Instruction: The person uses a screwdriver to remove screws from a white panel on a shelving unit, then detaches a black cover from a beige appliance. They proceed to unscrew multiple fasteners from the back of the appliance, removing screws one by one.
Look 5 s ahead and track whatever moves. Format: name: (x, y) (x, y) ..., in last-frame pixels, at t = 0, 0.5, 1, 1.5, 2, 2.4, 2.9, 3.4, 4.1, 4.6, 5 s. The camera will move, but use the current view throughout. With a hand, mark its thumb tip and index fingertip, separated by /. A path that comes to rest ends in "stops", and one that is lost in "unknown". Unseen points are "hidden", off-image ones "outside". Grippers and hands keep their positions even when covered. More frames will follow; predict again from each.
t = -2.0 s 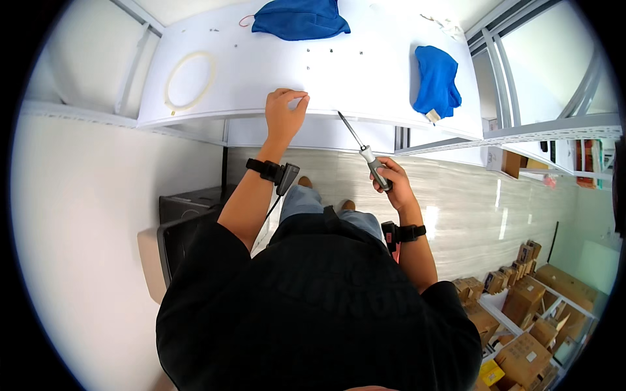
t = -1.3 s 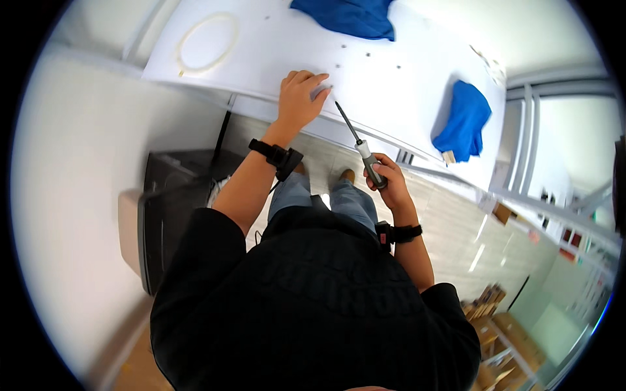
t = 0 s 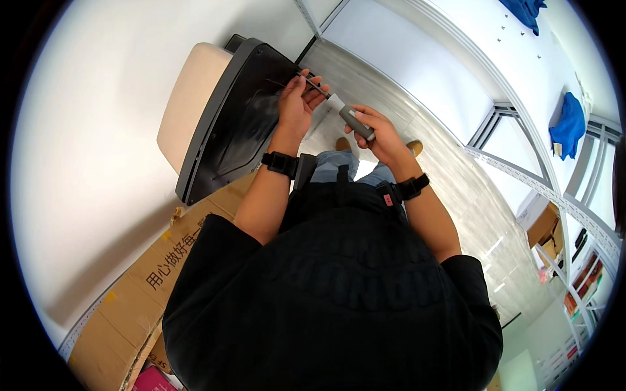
gray-handled screwdriver: (338, 106) (338, 101) (341, 101) (340, 101) (339, 103) (339, 104) (339, 103) (339, 105) (339, 104) (344, 106) (404, 119)
small screw: (298, 74) (297, 73) (296, 70) (297, 69) (297, 70) (295, 70) (296, 70) (296, 70) (295, 69) (297, 70) (353, 66)
left hand: (300, 78)/(307, 71) (299, 77)/(306, 73) (310, 75)/(310, 73) (307, 73)/(307, 77) (305, 74)/(306, 73) (304, 74)/(305, 75) (305, 73)/(306, 75) (302, 73)/(306, 74) (301, 73)/(304, 73) (299, 76)/(305, 72) (356, 63)/(367, 62)
right hand: (360, 112)/(349, 108) (351, 117)/(348, 103) (363, 108)/(355, 101) (352, 117)/(357, 99) (349, 117)/(350, 104) (357, 110)/(350, 104) (348, 118)/(352, 99) (357, 111)/(351, 104) (356, 112)/(349, 106) (363, 114)/(356, 107) (425, 130)/(416, 123)

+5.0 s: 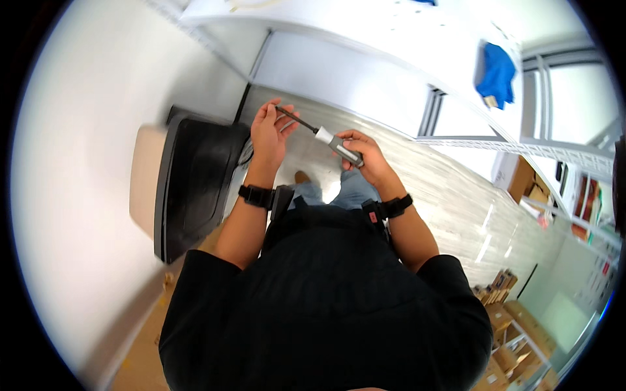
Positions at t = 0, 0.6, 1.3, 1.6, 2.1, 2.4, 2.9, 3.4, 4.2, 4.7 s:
gray-handled screwdriver: (327, 138) (460, 92) (465, 75) (441, 47) (261, 99) (185, 170) (174, 172) (191, 94) (223, 93) (272, 16)
black plastic cover: (201, 184) (201, 184) (201, 184) (201, 184) (201, 184) (193, 188) (191, 188) (193, 180) (202, 165) (201, 110)
small screw: (274, 106) (425, 35) (437, 40) hidden hidden hidden hidden hidden hidden hidden
left hand: (271, 104)/(280, 100) (422, 33)/(422, 36) (435, 44)/(435, 39) (397, 33)/(395, 23) (179, 233)/(172, 232) (166, 253)/(161, 252) (165, 251)/(164, 252) (162, 250)/(160, 251) (182, 235)/(180, 236) (149, 195)/(152, 193)
right hand: (347, 141)/(339, 137) (472, 103)/(461, 99) (473, 83)/(464, 82) (449, 57)/(433, 53) (260, 118)/(260, 112) (187, 186)/(178, 174) (176, 180)/(162, 167) (191, 110)/(185, 92) (210, 105)/(215, 95) (246, 27)/(254, 14)

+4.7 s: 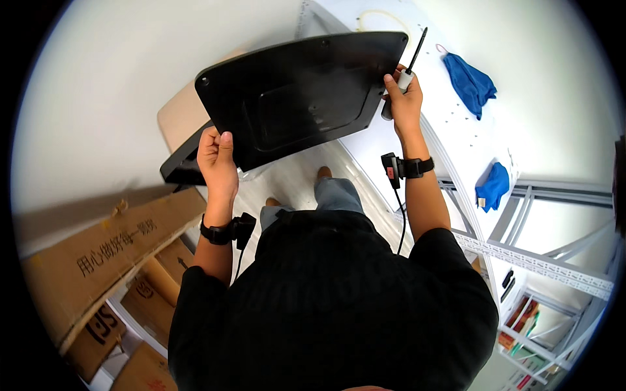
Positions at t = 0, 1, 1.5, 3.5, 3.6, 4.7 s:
gray-handled screwdriver: (404, 81) (445, 47) (440, 50) (328, 155) (328, 156) (319, 154)
black plastic cover: (301, 100) (394, 39) (391, 42) hidden hidden hidden
left hand: (227, 133)/(229, 134) (377, 28)/(354, 22) (379, 32)/(362, 27) (303, 141)/(309, 136) (302, 140)/(308, 134) (297, 135)/(302, 127)
right hand: (386, 75)/(392, 68) (441, 50)/(445, 45) (435, 54)/(441, 51) (337, 168)/(340, 160) (336, 168)/(340, 161) (326, 166)/(329, 161)

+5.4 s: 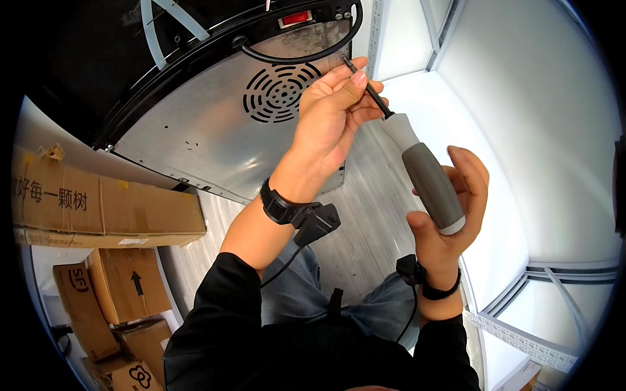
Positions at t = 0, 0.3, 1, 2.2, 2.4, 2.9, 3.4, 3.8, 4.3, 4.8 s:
gray-handled screwdriver: (402, 134) (400, 136) (400, 141) (380, 150) (381, 153) (385, 159) (389, 167) (399, 184) (479, 194) (510, 231)
small screw: (343, 57) (341, 56) (342, 57) (342, 58) (343, 60) (343, 61) (344, 73) (346, 96) (459, 149) (492, 202)
left hand: (359, 71)/(367, 62) (356, 74)/(362, 64) (361, 76)/(365, 63) (352, 84)/(361, 68) (353, 85)/(362, 69) (355, 90)/(365, 71) (332, 72)/(365, 75) (337, 93)/(359, 95) (438, 129)/(446, 130) (487, 200)/(486, 200)
right hand: (399, 209)/(455, 158) (409, 198)/(440, 170) (420, 194)/(431, 160) (386, 197)/(395, 158) (386, 202)/(396, 163) (394, 205)/(400, 166) (402, 209)/(403, 174) (415, 217)/(411, 188) (499, 214)/(492, 197) (514, 244)/(511, 237)

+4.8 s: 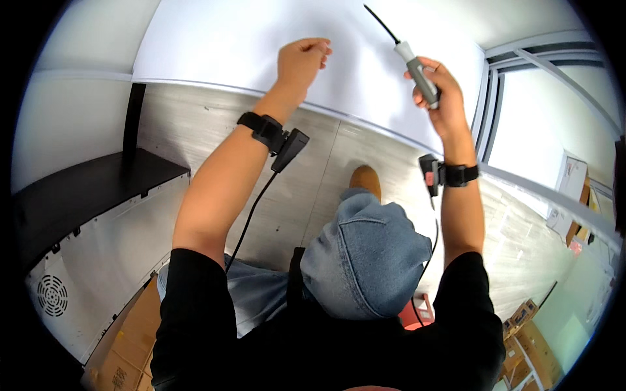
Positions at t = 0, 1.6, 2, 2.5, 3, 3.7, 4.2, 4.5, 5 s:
gray-handled screwdriver: (407, 54) (359, 48) (169, 212) (137, 317) (144, 294) (142, 285) (144, 282) (143, 282) (141, 288)
small screw: (329, 42) hidden hidden outside stops
left hand: (326, 43)/(330, 43) (282, 48)/(288, 45) (103, 213)/(113, 169) (90, 259)/(90, 241) (99, 238)/(98, 215) stops
right hand: (429, 69)/(417, 60) (387, 68)/(375, 53) (256, 252)/(194, 185) (167, 345)/(146, 306) (173, 316)/(155, 287) (172, 307)/(153, 279) (172, 304)/(155, 275) (173, 305)/(156, 276) (169, 312)/(152, 282)

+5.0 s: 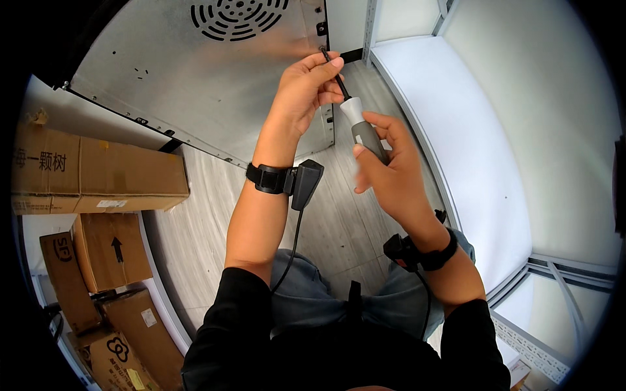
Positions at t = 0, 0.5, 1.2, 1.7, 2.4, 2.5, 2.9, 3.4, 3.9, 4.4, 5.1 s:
gray-handled screwdriver: (353, 112) (345, 117) (342, 119) (344, 121) (339, 125) (338, 127) (340, 132) (363, 135) (501, 163) (482, 230) (484, 237)
small screw: (323, 49) (321, 49) (321, 49) (322, 49) (322, 49) (321, 50) (321, 53) (330, 59) (454, 102) (481, 189) (495, 195)
left hand: (336, 61)/(340, 58) (332, 65)/(338, 56) (330, 64)/(335, 57) (335, 67)/(336, 60) (334, 63)/(338, 59) (334, 64)/(338, 60) (329, 62)/(338, 62) (327, 57)/(346, 64) (462, 105)/(466, 108) (484, 186)/(481, 187) (492, 195)/(492, 194)
right hand: (358, 148)/(364, 120) (359, 148)/(353, 124) (355, 148)/(339, 133) (335, 161)/(340, 140) (331, 166)/(335, 150) (331, 168)/(334, 152) (335, 172)/(335, 156) (368, 172)/(364, 154) (516, 186)/(503, 172) (487, 244)/(482, 235) (484, 250)/(482, 242)

